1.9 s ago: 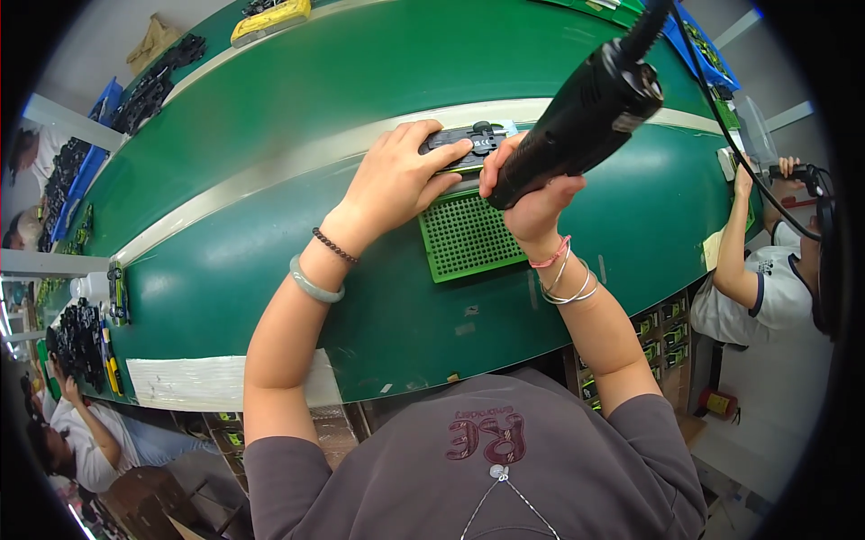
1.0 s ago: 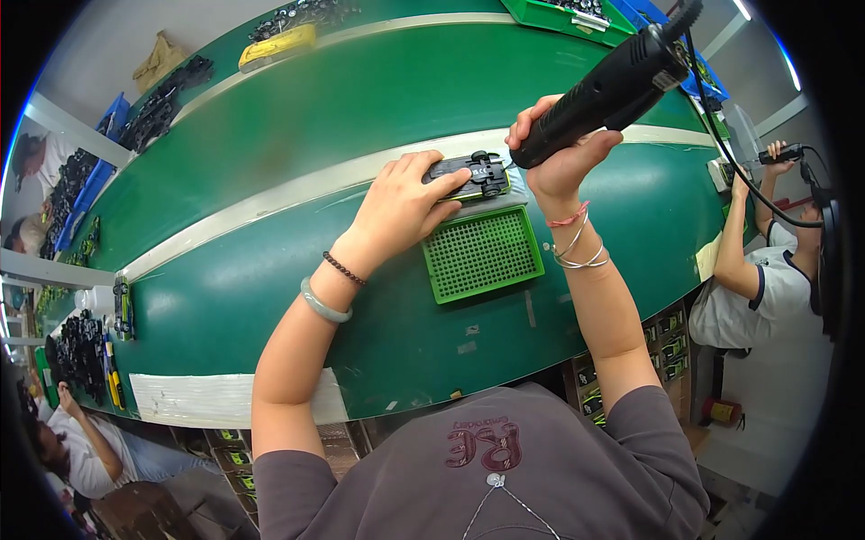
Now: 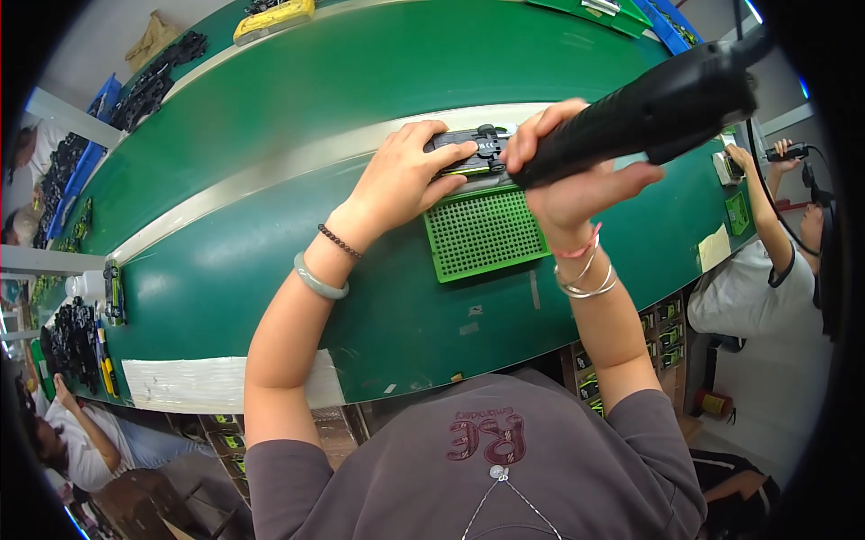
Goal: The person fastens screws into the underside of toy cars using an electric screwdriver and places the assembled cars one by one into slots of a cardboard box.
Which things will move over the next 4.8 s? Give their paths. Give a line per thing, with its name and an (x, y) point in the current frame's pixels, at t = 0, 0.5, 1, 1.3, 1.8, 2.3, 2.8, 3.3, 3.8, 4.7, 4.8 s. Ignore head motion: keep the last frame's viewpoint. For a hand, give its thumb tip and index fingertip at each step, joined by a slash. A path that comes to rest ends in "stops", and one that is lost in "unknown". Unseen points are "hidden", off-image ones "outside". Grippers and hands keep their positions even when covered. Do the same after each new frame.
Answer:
black electric screwdriver: (629, 116) (585, 131) (619, 119) (528, 37) (460, 34) (442, 33) (658, 116) (645, 173) (648, 175) (575, 180) (575, 180)
green and black toy car: (464, 151) (464, 151) (451, 154) (448, 158) (449, 158) (450, 156) (374, 117) (279, 116) (463, 61) (381, 170) (395, 178)
left hand: (457, 179)/(471, 145) (458, 179)/(471, 147) (423, 194)/(419, 122) (416, 192)/(411, 135) (419, 192)/(417, 140) (420, 194)/(414, 142) (355, 125)/(352, 78) (310, 92)/(302, 64) (458, 76)/(463, 51) (357, 152)/(389, 140) (378, 161)/(403, 147)
right hand: (672, 188)/(542, 122) (613, 189)/(512, 150) (661, 182)/(536, 125) (586, 109)/(437, 84) (492, 87)/(403, 100) (471, 76)/(396, 101) (698, 186)/(586, 96) (664, 219)/(594, 172) (670, 218)/(600, 173) (470, 172)/(461, 143) (440, 186)/(427, 151)

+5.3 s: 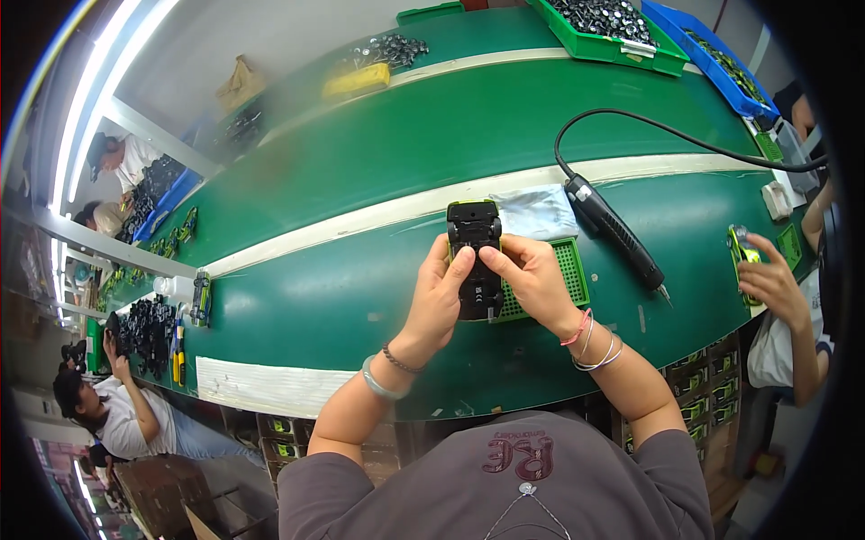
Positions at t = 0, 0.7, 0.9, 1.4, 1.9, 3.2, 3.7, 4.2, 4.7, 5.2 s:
green and black toy car: (474, 259) (450, 239) (425, 227) (426, 229) (432, 231) (477, 260) (484, 267) (470, 256) (437, 235) (350, 181)
left hand: (470, 250)/(478, 235) (389, 221)/(461, 215) (358, 216)/(429, 197) (361, 216)/(430, 200) (370, 216)/(438, 201) (420, 236)/(479, 228) (446, 245)/(486, 235) (415, 231)/(480, 230) (375, 221)/(446, 207) (352, 201)/(343, 168)
right hand: (487, 258)/(477, 240) (526, 342)/(511, 250) (511, 361)/(491, 279) (500, 357)/(492, 279) (500, 350)/(490, 284) (503, 244)/(521, 238) (515, 235)/(523, 246) (550, 297)/(529, 232) (503, 349)/(498, 281) (496, 337)/(512, 293)

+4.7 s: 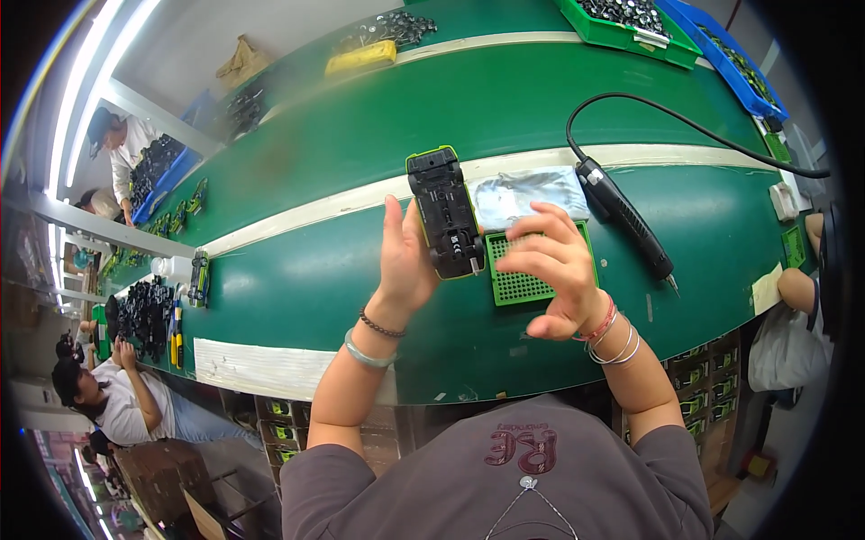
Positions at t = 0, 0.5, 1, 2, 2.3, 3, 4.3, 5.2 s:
green and black toy car: (445, 212) (354, 157) (425, 124) (214, 448) (332, 531) outside stops
left hand: (381, 196)/(454, 184) (356, 177)/(347, 144) (425, 102)/(418, 86) (224, 460)/(206, 457) (335, 530)/(332, 538) (343, 538)/outside (243, 249)/(228, 244) (220, 288)/(198, 287)
right hand: (513, 332)/(508, 261) (505, 319)/(522, 274) (507, 310)/(530, 268) (544, 291)/(535, 280) (531, 236)/(524, 234) (524, 223)/(524, 230) (642, 211)/(639, 191) (646, 229)/(657, 216)

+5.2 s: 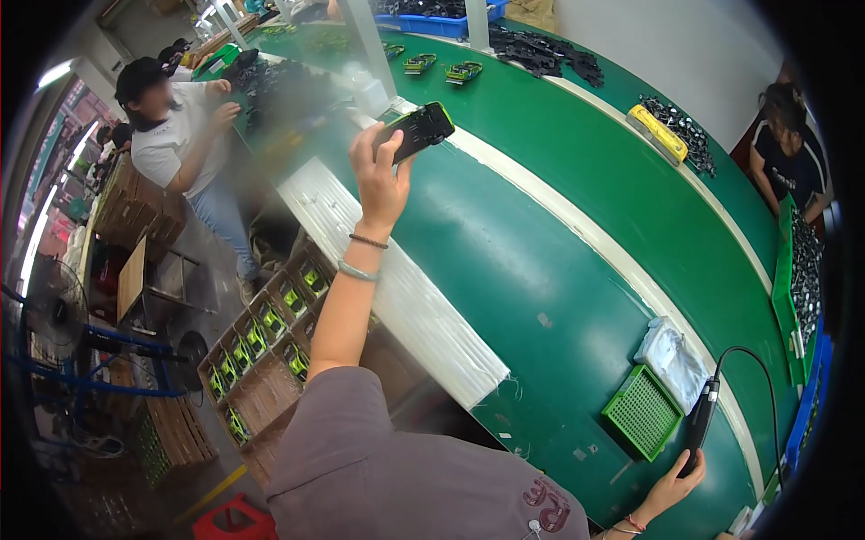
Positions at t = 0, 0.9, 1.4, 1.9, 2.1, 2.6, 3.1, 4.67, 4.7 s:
black electric screwdriver: (699, 425) (699, 425) (699, 424) (699, 424) (701, 420) (707, 411) (736, 446) (738, 472) (739, 472)
green and black toy car: (414, 132) (419, 142) (433, 151) (436, 154) (437, 154) (500, 186) (684, 355) (679, 366) (680, 366)
left hand: (413, 154)/(403, 132) (424, 166)/(393, 139) (436, 174)/(399, 148) unknown

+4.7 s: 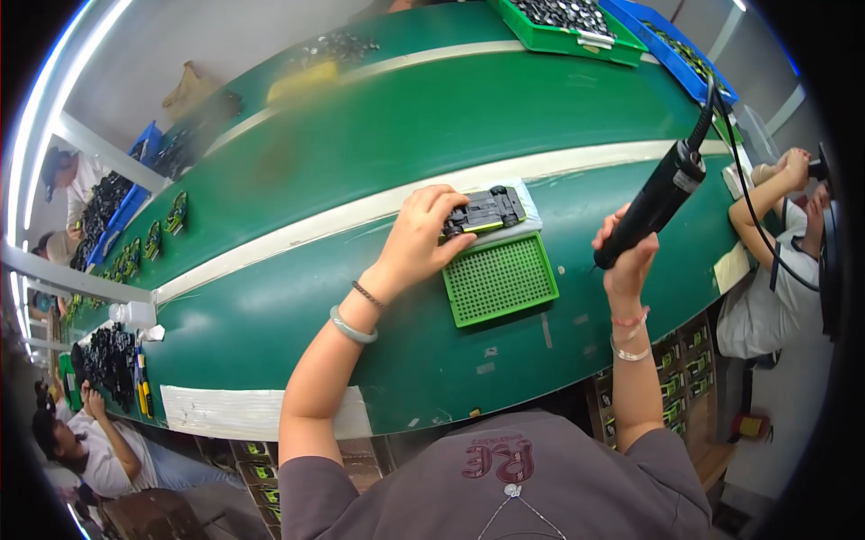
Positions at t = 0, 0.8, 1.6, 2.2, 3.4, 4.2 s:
black electric screwdriver: (651, 204) (586, 128) (578, 124) (637, 170) (466, 117) (479, 125)
left hand: (468, 236)/(462, 200) (465, 243)/(451, 186) (465, 242)/(449, 186) (506, 268)/(502, 244) (456, 242)/(438, 198) (456, 243)/(436, 204)
right hand: (661, 249)/(615, 213) (611, 158)/(537, 148) (601, 152)/(533, 148) (693, 233)/(567, 176) (480, 162)/(426, 160) (502, 178)/(435, 162)

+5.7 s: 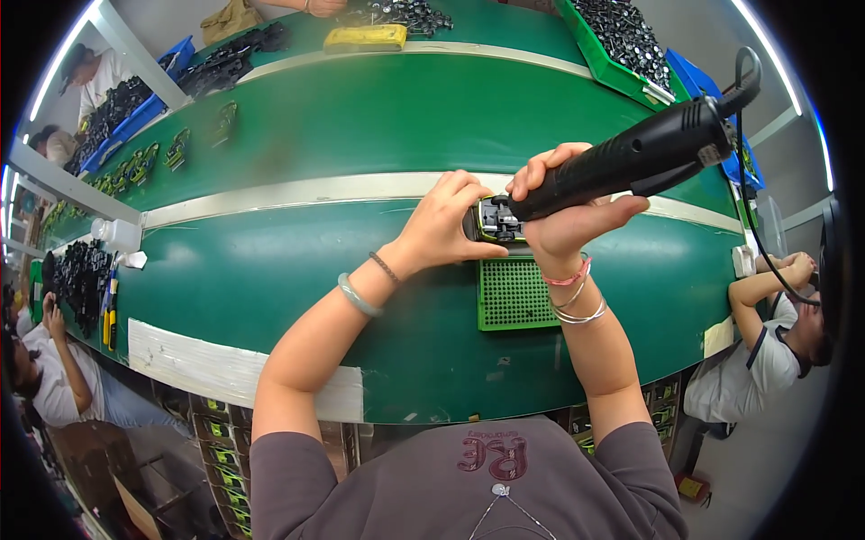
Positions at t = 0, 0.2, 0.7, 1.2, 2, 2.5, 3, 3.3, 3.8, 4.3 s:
black electric screwdriver: (622, 159) (662, 190) (681, 261) (664, 245) (671, 235) (670, 232) hidden hidden hidden (672, 246)
green and black toy car: (520, 220) (527, 219) (528, 222) (160, 237) (118, 326) (120, 327) hidden hidden hidden hidden
left hand: (499, 244)/(492, 198) (518, 243)/(513, 232) (521, 239)/(531, 195) (169, 248)/(147, 242) (147, 264)/(124, 274) (363, 195)/(349, 170) (373, 190)/(357, 168) (373, 188)/(355, 167) (376, 188)/(359, 166) (360, 203)/(346, 177)
right hand: (655, 214)/(556, 153) (698, 255)/(601, 178) (686, 295)/(651, 243) (677, 271)/(640, 237) (679, 255)/(643, 225) (683, 252)/(645, 222) (686, 245)/(665, 242) (686, 234)/(666, 231) (690, 245)/(668, 232) (686, 271)/(648, 242)

